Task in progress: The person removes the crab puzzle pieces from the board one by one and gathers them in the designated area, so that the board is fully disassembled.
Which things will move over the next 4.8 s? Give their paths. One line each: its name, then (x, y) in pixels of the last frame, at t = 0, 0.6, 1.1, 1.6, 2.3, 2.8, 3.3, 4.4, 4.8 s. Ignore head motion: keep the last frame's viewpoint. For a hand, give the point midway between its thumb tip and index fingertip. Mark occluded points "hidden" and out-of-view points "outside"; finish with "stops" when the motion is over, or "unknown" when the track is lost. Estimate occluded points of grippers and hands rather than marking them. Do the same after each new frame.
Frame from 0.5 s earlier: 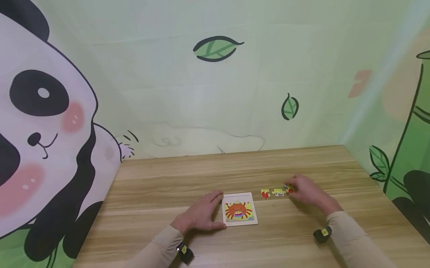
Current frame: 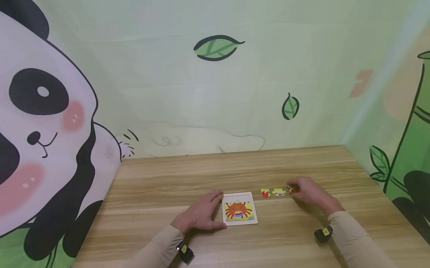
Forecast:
right hand: (281, 186) (281, 187) (281, 188) (281, 188) (276, 183) (263, 183) (251, 188) (233, 195) (229, 197)

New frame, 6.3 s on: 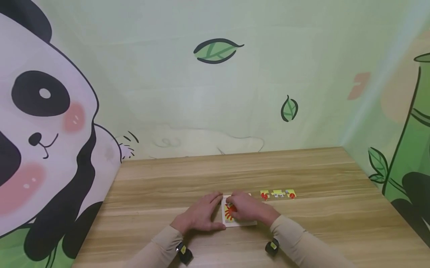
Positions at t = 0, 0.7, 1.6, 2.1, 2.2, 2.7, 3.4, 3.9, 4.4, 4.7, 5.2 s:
yellow puzzle piece with crab legs: (229, 208) (229, 208) (229, 207) (229, 207) (229, 207) (230, 206) (233, 205) (234, 204) (237, 201) (240, 199) (245, 198)
right hand: (225, 203) (225, 203) (225, 202) (225, 202) (225, 202) (226, 202) (229, 204) (228, 203) (230, 200) (232, 198) (237, 194)

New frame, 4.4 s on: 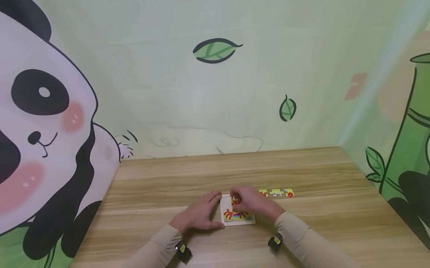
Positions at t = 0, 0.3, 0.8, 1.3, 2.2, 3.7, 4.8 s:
yellow puzzle piece with crab legs: (236, 200) (239, 198) (243, 197) (254, 197) (267, 203) (268, 208) (267, 208)
right hand: (228, 199) (231, 197) (236, 193) (245, 194) (258, 199) (261, 205) (261, 204)

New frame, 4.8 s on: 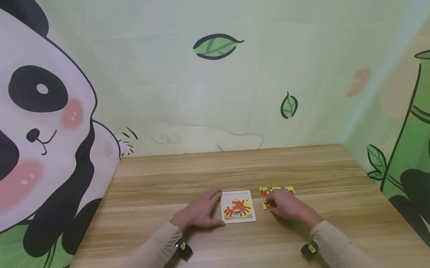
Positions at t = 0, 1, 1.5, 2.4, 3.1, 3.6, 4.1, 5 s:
right hand: (262, 202) (251, 194) (243, 194) (233, 196) (232, 197) stops

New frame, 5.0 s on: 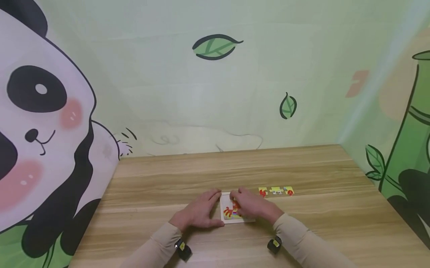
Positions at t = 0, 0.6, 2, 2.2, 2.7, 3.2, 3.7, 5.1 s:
orange puzzle piece with crab face: (236, 205) (237, 204) (243, 200) (246, 198) (254, 195) (261, 195) (267, 197) (279, 203)
right hand: (231, 201) (230, 200) (236, 195) (238, 194) (244, 192) (252, 192) (257, 195) (268, 200)

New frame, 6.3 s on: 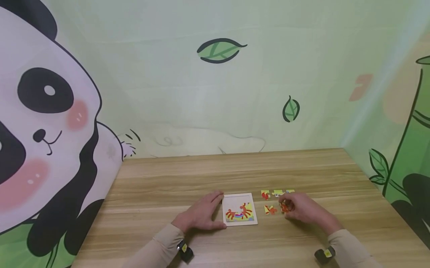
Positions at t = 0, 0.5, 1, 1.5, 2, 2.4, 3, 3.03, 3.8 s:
right hand: (274, 204) (274, 205) (274, 205) (274, 205) (274, 205) (270, 198) (258, 195) (257, 195) (242, 200)

